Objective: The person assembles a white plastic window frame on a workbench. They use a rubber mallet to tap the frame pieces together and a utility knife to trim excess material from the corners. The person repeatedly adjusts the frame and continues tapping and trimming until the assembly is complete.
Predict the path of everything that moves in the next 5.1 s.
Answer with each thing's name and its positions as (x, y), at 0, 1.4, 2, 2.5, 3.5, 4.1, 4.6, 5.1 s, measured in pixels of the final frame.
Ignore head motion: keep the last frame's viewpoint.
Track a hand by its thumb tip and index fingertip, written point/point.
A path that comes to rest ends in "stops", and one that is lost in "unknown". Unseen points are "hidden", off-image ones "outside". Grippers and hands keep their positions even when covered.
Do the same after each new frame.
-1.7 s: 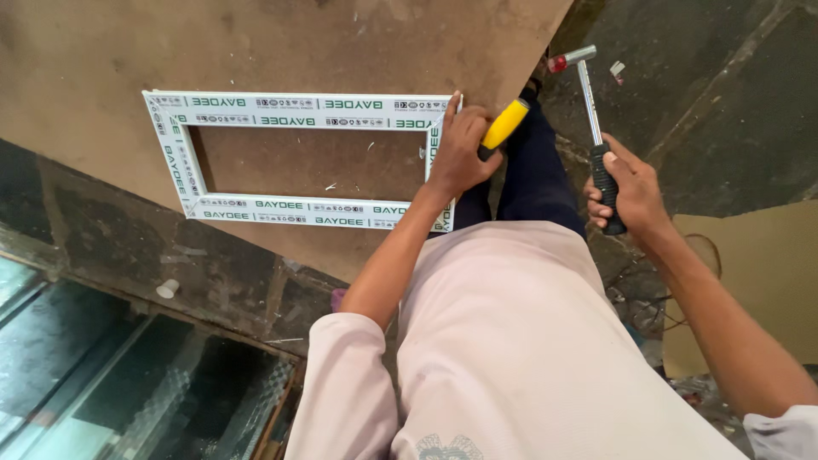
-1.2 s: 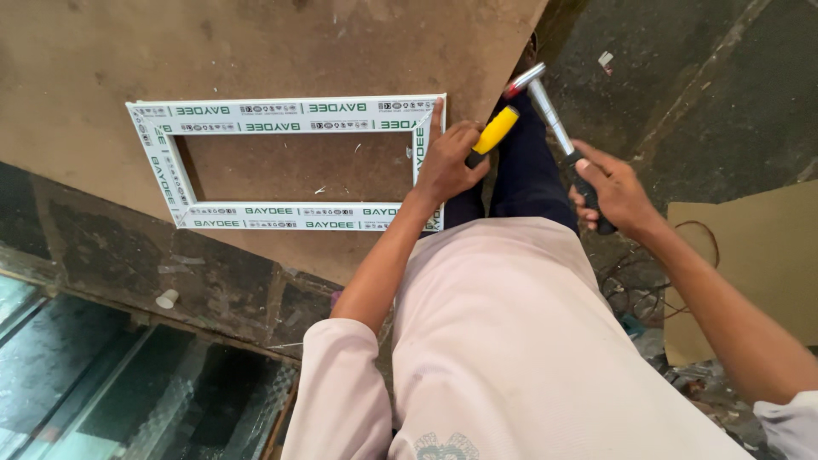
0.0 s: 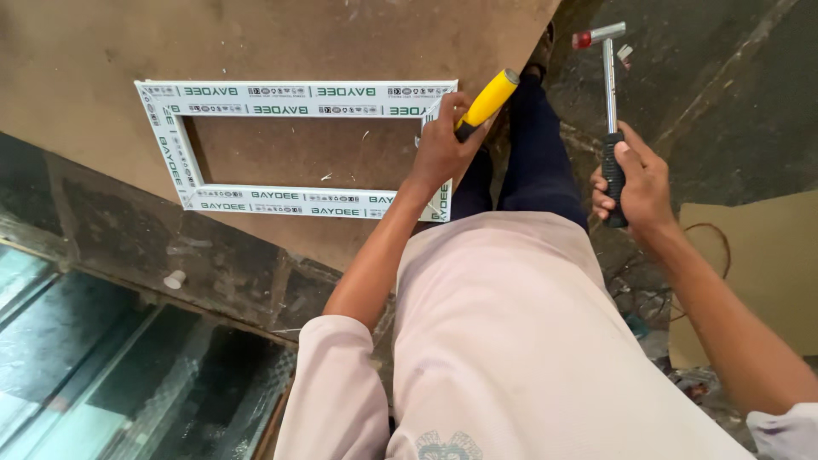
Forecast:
red-tipped mallet with black grip: (612, 121) (580, 120) (572, 143) (595, 130) (637, 110) (614, 142) (605, 117) (621, 115)
yellow-handled chisel: (472, 120) (479, 131) (480, 124) (485, 122) (484, 129) (474, 131) (478, 131) (481, 138)
left hand: (484, 126)/(465, 108) (483, 145)/(480, 103) (481, 138)/(476, 100) (483, 142)/(479, 108) (481, 151)/(478, 113) (481, 143)/(477, 109) (481, 147)/(475, 114) (481, 152)/(474, 126)
right hand: (620, 146)/(609, 119) (589, 144)/(579, 122) (588, 166)/(573, 149) (605, 150)/(598, 155) (640, 132)/(630, 110) (627, 159)/(609, 136) (623, 146)/(612, 117) (637, 135)/(624, 110)

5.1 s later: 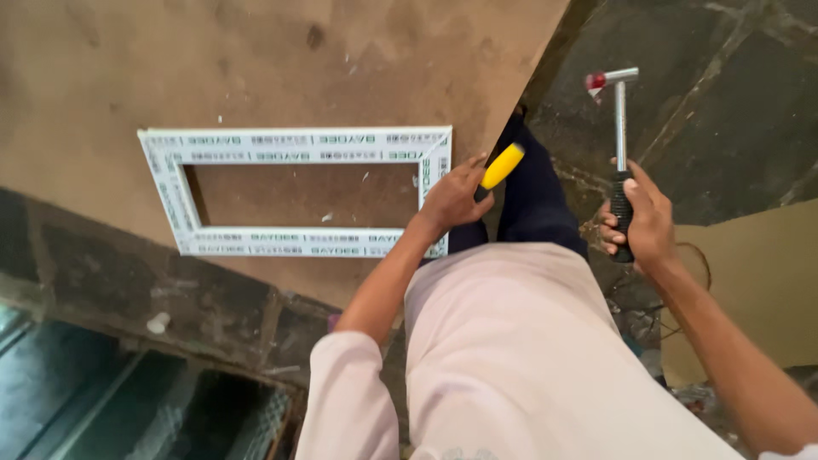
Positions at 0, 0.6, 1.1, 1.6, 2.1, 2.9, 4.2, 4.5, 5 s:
red-tipped mallet with black grip: (621, 161) (572, 200) (572, 194) (588, 195) (587, 187) (598, 198) (564, 171) (564, 173) (576, 178)
yellow-handled chisel: (489, 181) (479, 183) (482, 181) (481, 183) (485, 179) (485, 191) (477, 158) stops
left hand: (490, 194)/(483, 170) (488, 190)/(483, 157) (487, 194)/(481, 167) (486, 194)/(480, 170) (487, 194)/(480, 170) (485, 203)/(479, 184) (483, 167)/(472, 151) stops
right hand: (637, 179)/(623, 156) (589, 218)/(576, 202) (590, 215)/(581, 192) (602, 214)/(589, 190) (595, 206)/(580, 187) (611, 208)/(607, 185) (568, 191)/(563, 167) (566, 190)/(562, 168) (587, 192)/(575, 173)

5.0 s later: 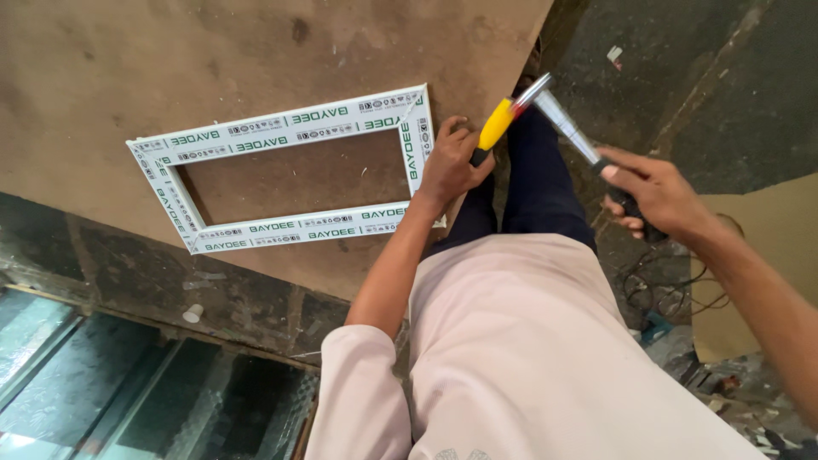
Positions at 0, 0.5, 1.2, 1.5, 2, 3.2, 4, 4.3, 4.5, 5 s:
red-tipped mallet with black grip: (594, 157) (596, 143) (604, 144) (610, 136) (624, 119) (599, 157) (472, 7) outside stops
yellow-handled chisel: (484, 146) (485, 142) (484, 148) (485, 148) (492, 144) (490, 154) (408, 137) (465, 230) (486, 238) (505, 227)
left hand: (490, 153)/(482, 134) (491, 156)/(477, 146) (490, 155)/(476, 147) (491, 159)/(482, 143) (493, 162)/(481, 147) (497, 164)/(485, 150) (419, 154)/(404, 139) (458, 234)/(448, 213) (427, 221)/(402, 199) (400, 178)/(394, 173)
right hand: (606, 174)/(593, 151) (602, 172)/(590, 151) (618, 163)/(610, 135) (624, 159)/(618, 131) (628, 145)/(618, 119) (606, 184)/(594, 159) (464, 64)/(458, 17) (474, 240)/(457, 202) (494, 249)/(489, 224) (524, 251)/(512, 221)

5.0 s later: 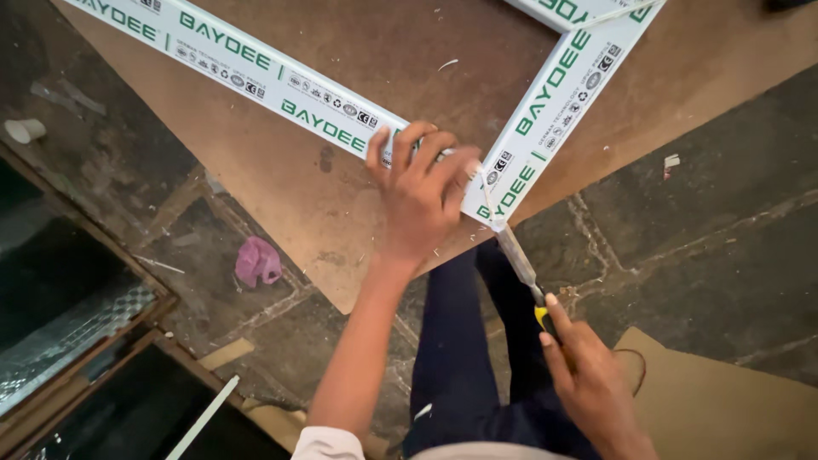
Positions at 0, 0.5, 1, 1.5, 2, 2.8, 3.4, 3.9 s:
white plastic window frame: (364, 45) (363, 119) (332, 111) (321, 107) (314, 102) (315, 87) (315, 81) outside
yellow-handled chisel: (537, 300) (507, 317) (510, 322) (499, 291) (500, 312) (501, 301) (517, 252) (596, 374)
left hand: (476, 165)/(469, 153) (426, 169)/(424, 152) (420, 174)/(419, 156) (417, 179)/(413, 161) (413, 179)/(408, 163) (412, 176)/(410, 160) (422, 181)/(414, 163) (509, 383)/(489, 375)
right hand: (546, 342)/(554, 299) (502, 334)/(518, 301) (507, 340)/(523, 309) (496, 328)/(509, 295) (496, 338)/(511, 307) (498, 324)/(513, 293) (520, 279)/(527, 243) (597, 387)/(585, 369)

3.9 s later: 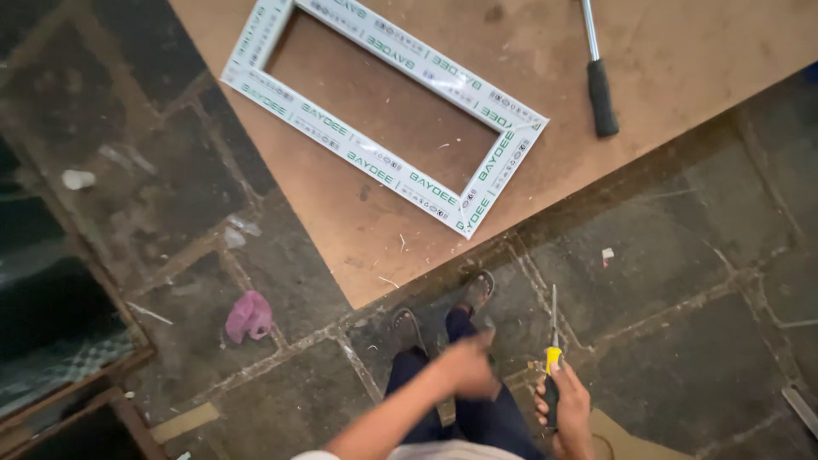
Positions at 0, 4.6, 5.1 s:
yellow-handled chisel: (553, 356) (424, 159) (425, 164)
right hand: (555, 363)/(546, 357) (413, 117)/(412, 129) (408, 122)/(411, 130)

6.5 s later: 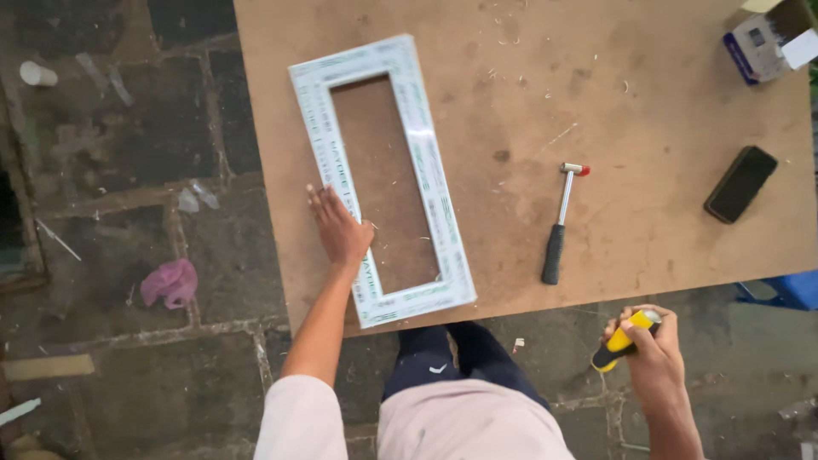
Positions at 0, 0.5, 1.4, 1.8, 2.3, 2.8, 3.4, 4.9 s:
white plastic window frame: (381, 183) (437, 139) (438, 102) stops
red-tipped mallet with black grip: (560, 222) (560, 222) (560, 222) (560, 222) (549, 201) (536, 267) (528, 238) (547, 240)
yellow-handled chisel: (617, 345) (510, 223) (480, 214) (476, 214) (477, 203) (476, 197) (470, 195) (469, 201)
left hand: (364, 215)/(328, 184) (387, 156)/(377, 104) (475, 232)/(486, 195) (464, 231)/(473, 205) (463, 219)/(479, 185) (464, 212)/(477, 183) (458, 214)/(471, 185) (458, 216)/(468, 188)
right hand: (628, 324)/(638, 306) (544, 202)/(551, 187) (513, 197)/(519, 191) (524, 191)/(528, 186) (549, 220)/(554, 212) (555, 274)/(557, 252) (569, 249)/(569, 230) (565, 250)/(562, 234)

